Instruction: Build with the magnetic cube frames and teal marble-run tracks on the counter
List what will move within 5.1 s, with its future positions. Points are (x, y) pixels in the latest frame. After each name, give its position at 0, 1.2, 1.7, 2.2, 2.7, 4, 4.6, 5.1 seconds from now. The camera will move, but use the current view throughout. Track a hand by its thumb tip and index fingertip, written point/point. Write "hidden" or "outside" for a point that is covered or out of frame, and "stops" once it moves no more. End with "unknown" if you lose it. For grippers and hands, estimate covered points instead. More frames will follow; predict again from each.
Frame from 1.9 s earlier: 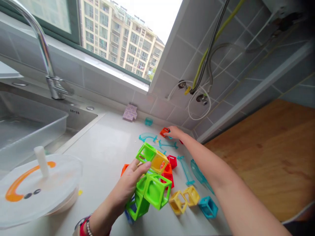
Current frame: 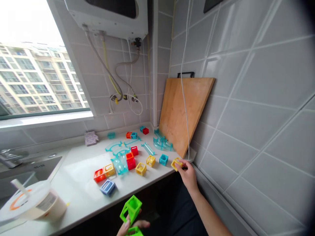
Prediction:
green magnetic cube cluster: (132, 216) outside outside outside outside outside outside outside
single green magnetic cube: hidden outside (162, 225) outside hidden hidden hidden hidden
yellow magnetic cube: (177, 164) (174, 158) stops
left hand: (133, 218)/(143, 202) outside outside/(119, 235) outside outside outside outside outside
right hand: (177, 163)/(178, 161) outside/(152, 222) (166, 219)/(166, 216) outside outside outside outside/(159, 232) outside

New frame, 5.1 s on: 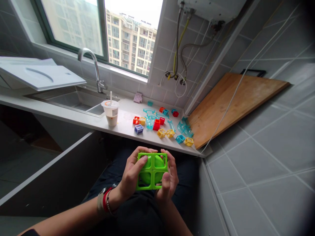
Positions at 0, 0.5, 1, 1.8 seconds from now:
green magnetic cube cluster: (152, 171) (153, 169) (153, 161) (157, 164)
left hand: (149, 156)/(151, 154) (142, 150)/(152, 152) (157, 158)/(152, 147) (157, 171)/(161, 148)
right hand: (168, 173)/(166, 154) (163, 169)/(168, 151) (161, 162)/(166, 147) (168, 167)/(169, 155)

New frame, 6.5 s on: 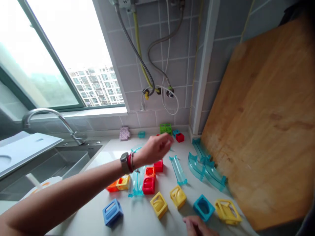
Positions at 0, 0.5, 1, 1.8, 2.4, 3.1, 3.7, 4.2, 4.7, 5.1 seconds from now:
orange magnetic cube: (113, 187) (113, 187) (113, 187) (113, 187) (113, 187) (115, 190) (117, 187) (111, 181) (103, 172) (82, 215)
left hand: (169, 144)/(171, 145) outside (106, 226)/(113, 220) (123, 187)/(126, 178) (122, 188)/(125, 179) (123, 185)/(126, 176) (122, 185)/(125, 177) unknown

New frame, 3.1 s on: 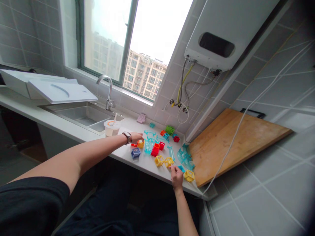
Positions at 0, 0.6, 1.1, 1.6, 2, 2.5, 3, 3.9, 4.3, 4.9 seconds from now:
orange magnetic cube: (134, 145) (134, 144) (137, 138) (141, 130) (145, 138) (134, 173) (138, 189) (150, 191) (159, 188) (176, 156)
right hand: (173, 165)/(169, 169) (172, 165)/(169, 169) (172, 165)/(169, 169) (172, 165)/(169, 169) (171, 165)/(169, 170) (172, 164)/(169, 169) (143, 202)/(137, 201) (151, 204)/(144, 190) (149, 201)/(154, 189) (165, 163)/(172, 154)

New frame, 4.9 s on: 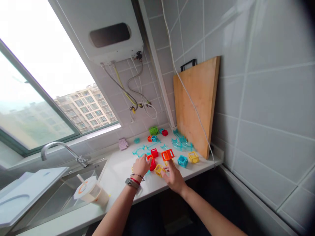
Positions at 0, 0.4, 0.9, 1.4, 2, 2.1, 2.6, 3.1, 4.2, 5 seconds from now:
orange magnetic cube: (150, 159) (150, 157) (148, 158) (150, 158) (151, 156) (151, 156) (150, 158) (147, 164) (144, 168) (133, 168)
red magnetic cube: (153, 166) (153, 166) (153, 166) (153, 166) (153, 166) (153, 166) (153, 166) (148, 174) (148, 176) (142, 171)
crimson magnetic cube: (155, 153) (155, 153) (155, 153) (155, 153) (155, 153) (155, 153) (157, 155) (152, 163) (153, 166) (153, 166)
left hand: (151, 158)/(148, 157) (153, 159)/(150, 156) (151, 159)/(149, 156) (154, 160)/(152, 157) (154, 159)/(152, 156) (154, 159)/(152, 156) (154, 156)/(150, 157) (151, 167)/(148, 164) (150, 168)/(148, 167) (141, 170)/(132, 159)

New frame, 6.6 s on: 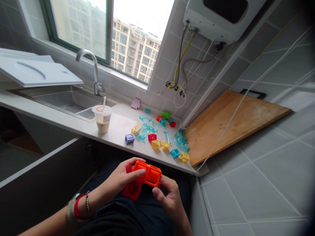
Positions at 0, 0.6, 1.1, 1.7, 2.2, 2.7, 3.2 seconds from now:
orange magnetic cube: (153, 176) (154, 177) (154, 176) (156, 185) (164, 192) (170, 190) (167, 190)
orange magnetic cube: (141, 170) (141, 171) (141, 173) (144, 182) (159, 179) (174, 176) (170, 175)
red magnetic cube: (133, 189) (135, 189) (136, 191) (137, 186) (142, 188) (136, 162) (125, 128)
left hand: (145, 170)/(146, 163) (148, 170)/(147, 165) (149, 178)/(146, 167) (150, 196)/(154, 166) (149, 205)/(154, 168) (141, 169)/(142, 154) (129, 128)/(126, 125)
right hand: (153, 189)/(147, 178) (153, 188)/(148, 180) (153, 186)/(150, 187) (151, 189)/(153, 175) (168, 185)/(161, 175) (180, 178)/(167, 175) (176, 176)/(164, 175)

